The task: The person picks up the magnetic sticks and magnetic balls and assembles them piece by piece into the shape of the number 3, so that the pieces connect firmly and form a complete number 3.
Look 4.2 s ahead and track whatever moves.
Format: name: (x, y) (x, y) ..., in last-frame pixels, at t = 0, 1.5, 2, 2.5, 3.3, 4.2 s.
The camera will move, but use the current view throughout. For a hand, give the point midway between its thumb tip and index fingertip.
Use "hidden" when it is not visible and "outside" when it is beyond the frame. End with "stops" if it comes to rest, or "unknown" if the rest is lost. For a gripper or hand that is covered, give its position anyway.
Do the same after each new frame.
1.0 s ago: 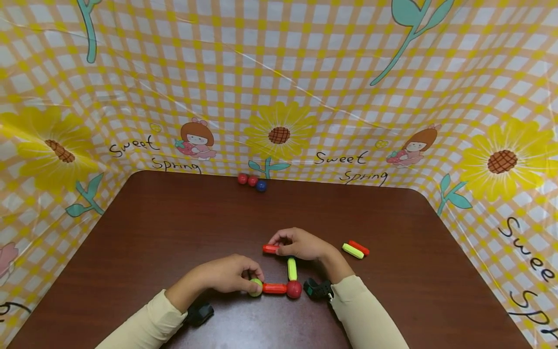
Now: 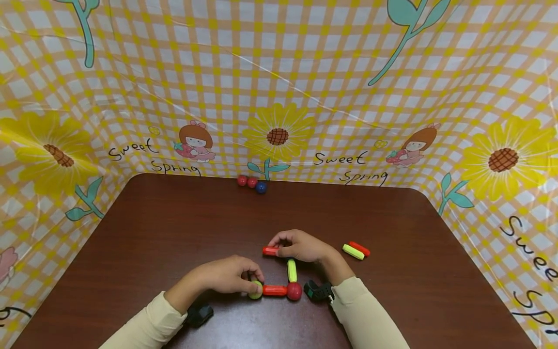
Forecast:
blue magnetic ball: (262, 188) (260, 185) (262, 192) (259, 200) (251, 233) (251, 248)
left hand: (277, 286) (282, 188) (282, 193) (279, 199) (269, 234) (269, 249)

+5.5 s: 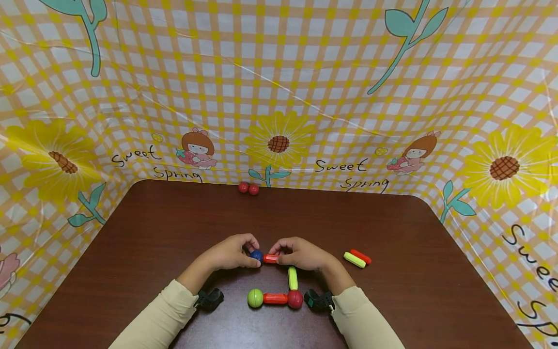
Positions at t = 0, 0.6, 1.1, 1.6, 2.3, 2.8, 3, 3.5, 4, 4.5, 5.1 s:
yellow-green magnetic stick: (354, 260) (354, 260) (354, 260) (354, 260) (353, 260) (353, 260) (352, 259) (349, 262) (339, 259) (306, 245) (278, 232)
right hand: (288, 257) (288, 257) (293, 259) (294, 259) (330, 246) (362, 251) (365, 255) (361, 263) (352, 258) (319, 241) (293, 228)

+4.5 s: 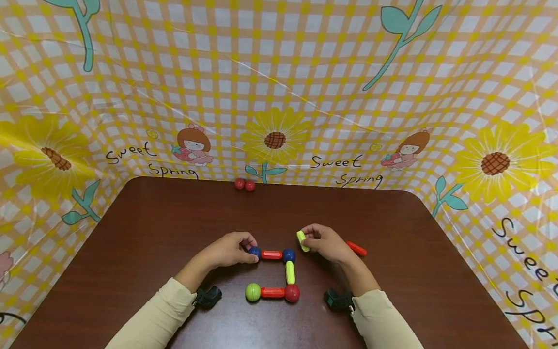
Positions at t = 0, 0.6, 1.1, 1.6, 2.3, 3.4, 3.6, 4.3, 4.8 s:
yellow-green magnetic stick: (303, 240) (275, 228) (263, 229) (258, 235) (258, 237) (259, 236) (259, 236) (259, 235) (265, 228)
right hand: (316, 236) (289, 224) (277, 225) (272, 231) (273, 231) (281, 215) (281, 215) (275, 232) (281, 223)

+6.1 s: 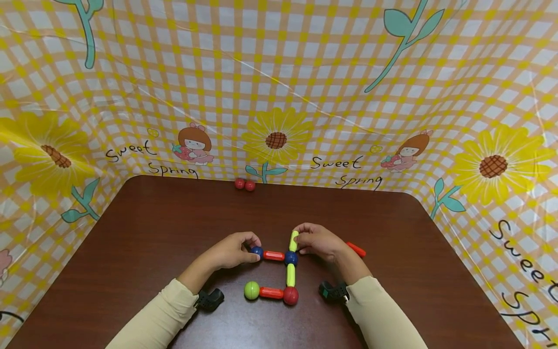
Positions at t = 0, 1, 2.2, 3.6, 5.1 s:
red magnetic ball: (250, 186) (250, 186) (251, 185) (285, 210) (290, 228)
left hand: (275, 252) (274, 252) (270, 187) (302, 210) (280, 251)

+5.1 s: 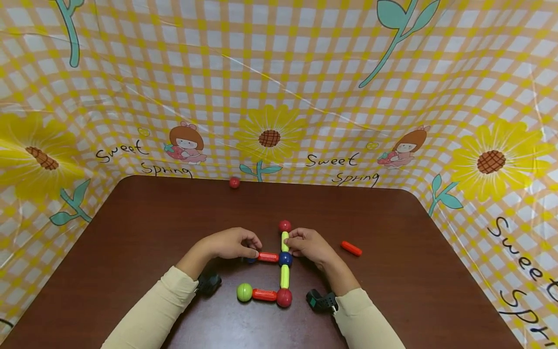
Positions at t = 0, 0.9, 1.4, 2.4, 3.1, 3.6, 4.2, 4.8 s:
red magnetic stick: (351, 248) (351, 248) (351, 248) (350, 247) (323, 233) (289, 212) (273, 219) (272, 222)
right hand: (300, 240) (302, 239) (345, 227) (362, 246) (336, 233) (302, 214) (288, 219) (287, 221)

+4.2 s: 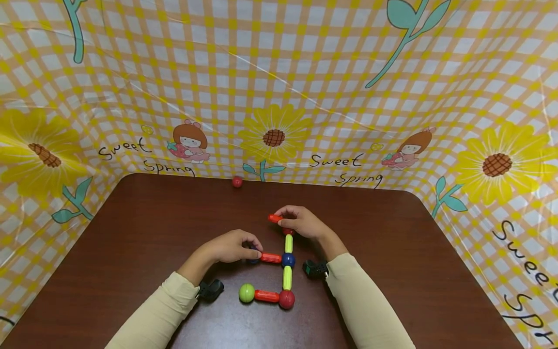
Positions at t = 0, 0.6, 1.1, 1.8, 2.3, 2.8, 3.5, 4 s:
red magnetic ball: (237, 181) (237, 181) (237, 181) (237, 181) (239, 182) (253, 192) (254, 211) (260, 217)
left hand: (276, 253) (276, 253) (276, 253) (256, 192) (258, 182) (271, 190) (273, 210) (279, 216)

